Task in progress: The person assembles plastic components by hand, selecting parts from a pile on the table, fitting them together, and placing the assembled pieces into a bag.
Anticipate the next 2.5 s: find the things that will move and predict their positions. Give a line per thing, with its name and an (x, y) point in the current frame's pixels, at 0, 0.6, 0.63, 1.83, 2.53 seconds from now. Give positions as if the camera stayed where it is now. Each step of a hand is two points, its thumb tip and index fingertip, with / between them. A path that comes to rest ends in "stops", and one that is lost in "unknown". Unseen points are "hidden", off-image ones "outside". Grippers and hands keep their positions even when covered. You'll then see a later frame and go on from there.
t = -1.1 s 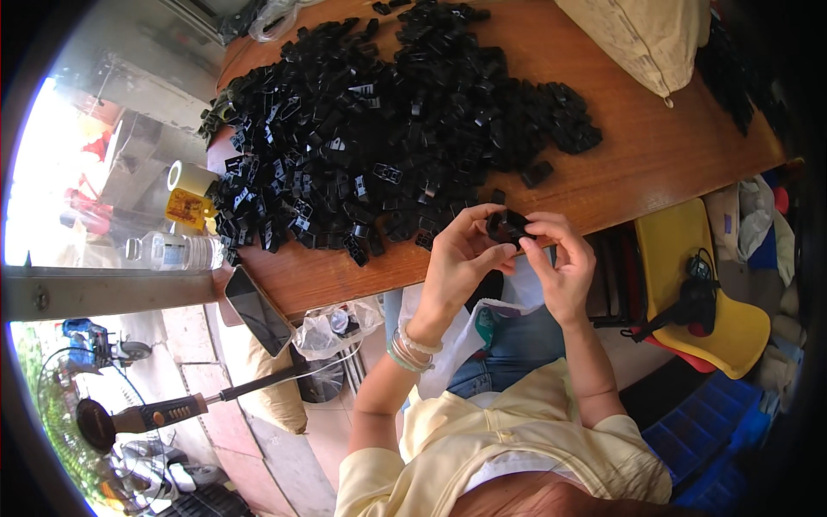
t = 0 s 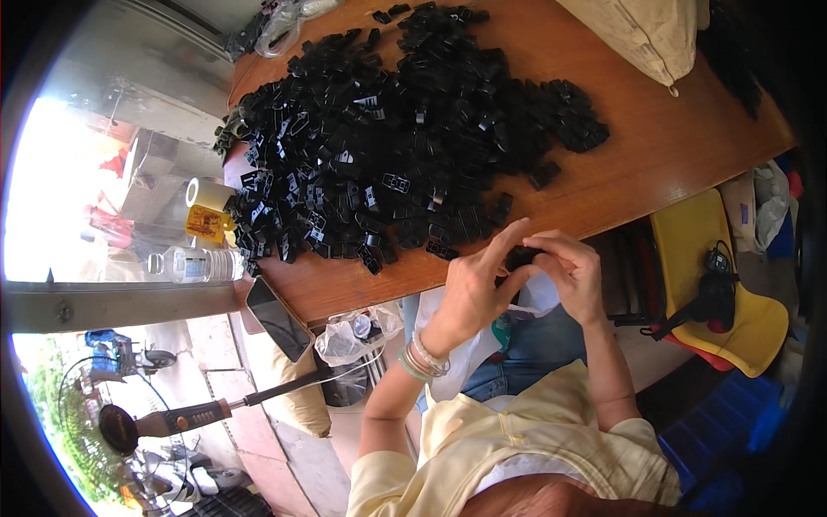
black plastic clip part: hidden (402, 156) (402, 156) (491, 248) (527, 257)
black plastic clip part: (500, 207) (500, 207) (500, 207) (511, 238) (541, 253)
left hand: (519, 258)/(513, 220) (417, 151)/(401, 146) (415, 151)/(399, 146) (501, 260)/(498, 233) (533, 258)/(524, 235)
right hand: (532, 260)/(527, 242) (510, 223)/(500, 207) (512, 224)/(503, 208) (521, 238)/(515, 221) (537, 266)/(532, 247)

